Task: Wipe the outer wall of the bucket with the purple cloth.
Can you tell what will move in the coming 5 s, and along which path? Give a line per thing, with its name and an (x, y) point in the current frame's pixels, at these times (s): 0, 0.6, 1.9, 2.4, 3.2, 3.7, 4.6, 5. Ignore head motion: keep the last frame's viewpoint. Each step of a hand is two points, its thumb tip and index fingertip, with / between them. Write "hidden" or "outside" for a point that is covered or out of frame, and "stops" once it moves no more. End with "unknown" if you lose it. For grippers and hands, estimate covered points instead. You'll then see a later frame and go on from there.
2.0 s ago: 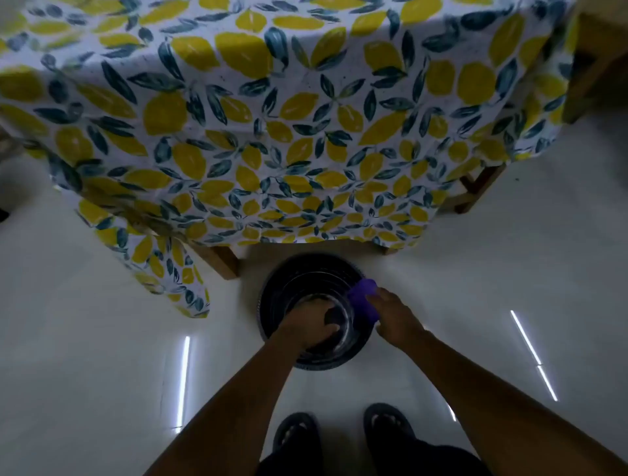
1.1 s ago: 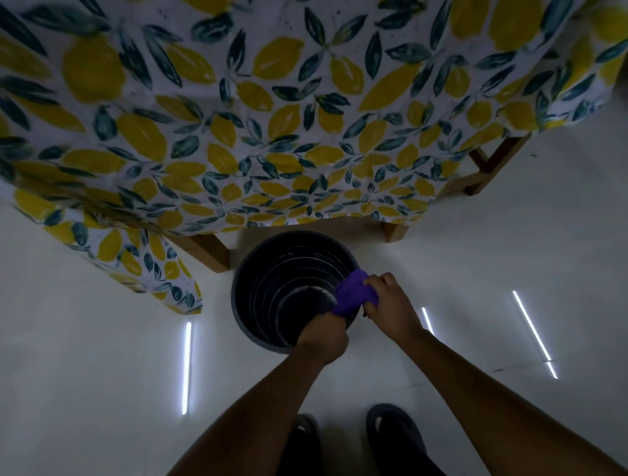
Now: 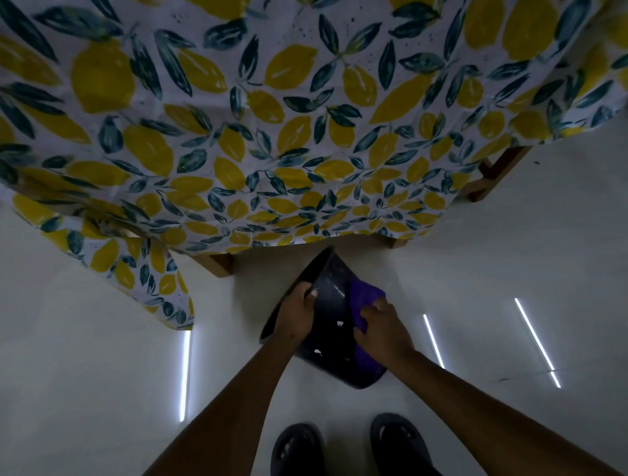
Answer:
black plastic bucket: (331, 322) (330, 326) (338, 323) (338, 323) (334, 327) (338, 325) (327, 340) (326, 341)
purple cloth: (366, 314) (349, 307) (357, 324) (356, 326) (353, 314) (353, 313) (351, 332) (351, 330)
left hand: (313, 290)/(315, 294) (314, 309)/(308, 297) (312, 304)/(309, 294) (310, 302)/(309, 287) (304, 308)/(305, 296) (306, 311)/(305, 306) (310, 314)/(302, 306) (301, 313)/(297, 306)
right hand: (355, 329)/(365, 322) (349, 303)/(353, 282) (347, 362)/(335, 323) (347, 369)/(327, 332) (347, 315)/(346, 289) (346, 310)/(346, 286) (338, 357)/(330, 318) (337, 333)/(338, 307)

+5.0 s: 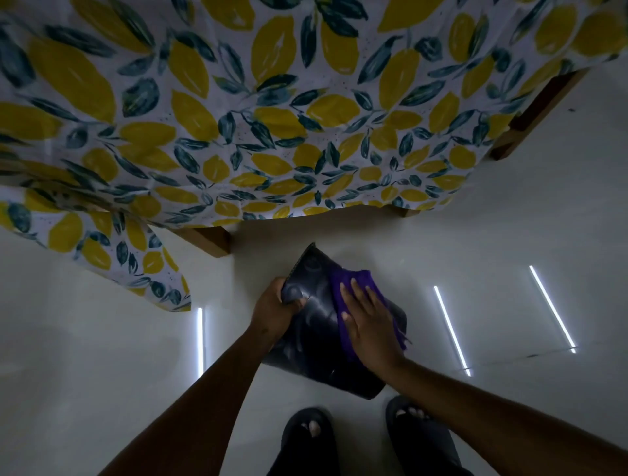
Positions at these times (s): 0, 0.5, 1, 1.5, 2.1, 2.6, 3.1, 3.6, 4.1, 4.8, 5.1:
black plastic bucket: (334, 324) (332, 327) (330, 330) (338, 326) (327, 332) (328, 316) (321, 318) stops
purple cloth: (361, 310) (354, 306) (351, 303) (359, 305) (353, 313) (352, 296) (342, 296) (339, 304) (342, 324) (340, 310) (357, 328)
left hand: (304, 293)/(298, 285) (302, 295)/(295, 284) (301, 300)/(296, 288) (306, 304)/(306, 287) (299, 314)/(289, 286) (306, 290)/(295, 282) (293, 298)/(282, 291) (296, 293)/(285, 284) (298, 290)/(288, 277) (294, 294)/(284, 283) (289, 298)/(280, 287)
right hand: (346, 313)/(346, 284) (344, 301)/(343, 277) (345, 289)/(345, 268) (338, 316)/(324, 289) (337, 339)/(330, 305) (340, 288)/(354, 258) (330, 288)/(331, 261) (324, 316)/(306, 289) (334, 351)/(306, 326) (330, 310)/(317, 281) (350, 332)/(345, 298)

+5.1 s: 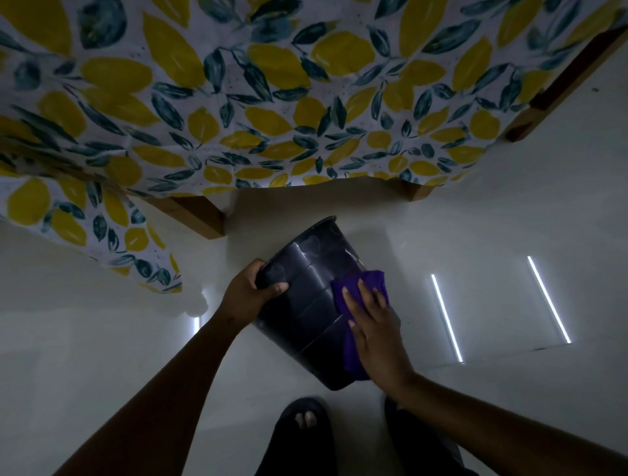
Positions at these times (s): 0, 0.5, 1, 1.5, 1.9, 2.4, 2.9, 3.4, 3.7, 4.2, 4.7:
purple cloth: (359, 318) (364, 305) (360, 310) (364, 320) (353, 291) (348, 280) (354, 290) (354, 292) (369, 289) (365, 293) (369, 307)
left hand: (286, 283)/(277, 272) (286, 284)/(276, 274) (325, 254)/(299, 249) (306, 265)/(291, 264) (303, 264)/(290, 262) (298, 268)/(288, 264) (293, 271)/(283, 268) (290, 273)/(283, 268) (290, 278)/(284, 273) (308, 277)/(296, 253) (298, 286)/(286, 265)
right hand: (351, 322)/(348, 285) (360, 287)/(362, 259) (354, 304)/(350, 274) (356, 343)/(340, 311) (347, 299)/(339, 267) (339, 279)/(333, 248) (341, 293)/(330, 263) (342, 309)/(316, 276) (368, 263)/(366, 241) (351, 296)/(343, 261) (366, 285)/(366, 262)

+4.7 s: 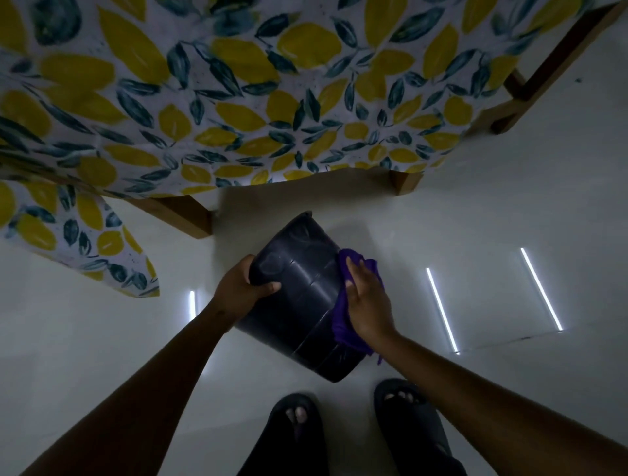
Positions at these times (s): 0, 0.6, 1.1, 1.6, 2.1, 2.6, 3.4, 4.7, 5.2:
black plastic bucket: (307, 297) (304, 299) (304, 299) (303, 306) (306, 305) (305, 302) (304, 305) (300, 305) (322, 299)
purple cloth: (353, 301) (353, 299) (339, 281) (339, 297) (344, 294) (339, 285) (339, 303) (339, 295) (345, 290)
left hand: (282, 283)/(270, 262) (276, 287)/(267, 267) (278, 286)/(268, 267) (298, 252)/(281, 249) (287, 262)/(275, 265) (286, 261)/(273, 264) (277, 266)/(264, 270) (269, 273)/(263, 276) (301, 259)/(289, 251)
right hand: (350, 280)/(350, 256) (351, 270)/(347, 253) (333, 253)/(332, 235) (338, 287)/(338, 260) (339, 265)/(344, 243) (334, 273)/(332, 245) (332, 296)/(329, 266) (332, 273)/(340, 248) (321, 296)/(325, 262)

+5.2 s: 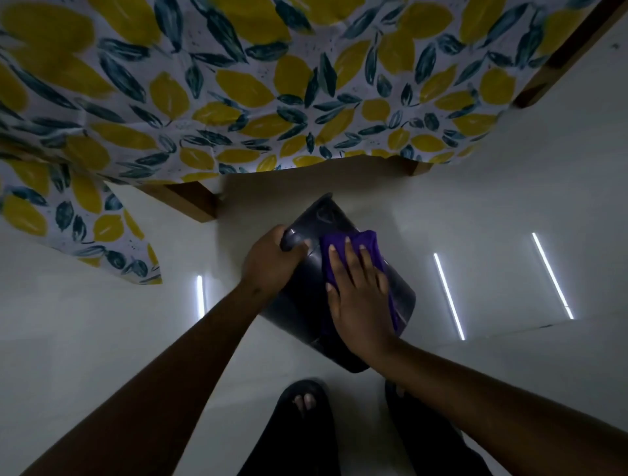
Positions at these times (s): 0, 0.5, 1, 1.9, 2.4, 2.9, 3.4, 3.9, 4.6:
black plastic bucket: (333, 287) (329, 287) (325, 290) (324, 292) (323, 294) (317, 297) (330, 300) (337, 280) (338, 274)
purple cloth: (357, 277) (362, 283) (359, 280) (354, 278) (358, 288) (352, 277) (356, 274) (373, 272) (379, 266)
left hand: (310, 244)/(298, 235) (297, 249)/(286, 246) (291, 257)/(281, 254) (285, 264)/(275, 257) (285, 264)/(275, 259) (280, 277)/(271, 271) (302, 235)/(295, 253) (288, 246)/(289, 257) (286, 256)/(287, 261)
right hand: (332, 284)/(336, 247) (349, 275)/(359, 247) (356, 254)/(360, 233) (328, 266)/(335, 236) (343, 270)/(354, 245) (341, 246)/(350, 228) (335, 272)/(336, 238) (360, 253)/(368, 227) (364, 250)/(370, 226)

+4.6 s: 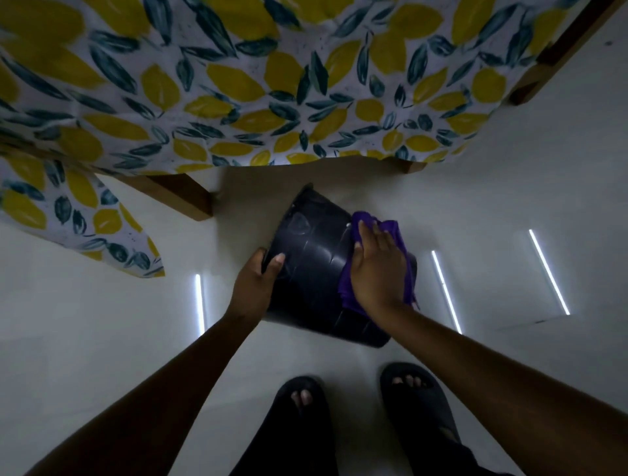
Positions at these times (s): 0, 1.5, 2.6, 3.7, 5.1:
black plastic bucket: (334, 270) (337, 280) (332, 304) (330, 267) (322, 260)
purple cloth: (375, 262) (350, 266) (365, 296) (330, 252) (351, 259)
left hand: (282, 253)/(283, 258) (314, 285)/(288, 248) (303, 305)/(287, 264) (296, 273)/(283, 233) (283, 279)/(265, 248)
right hand: (359, 246)/(365, 222) (330, 262)/(324, 230) (340, 289)/(341, 256) (310, 271)/(313, 232) (330, 253)/(330, 220)

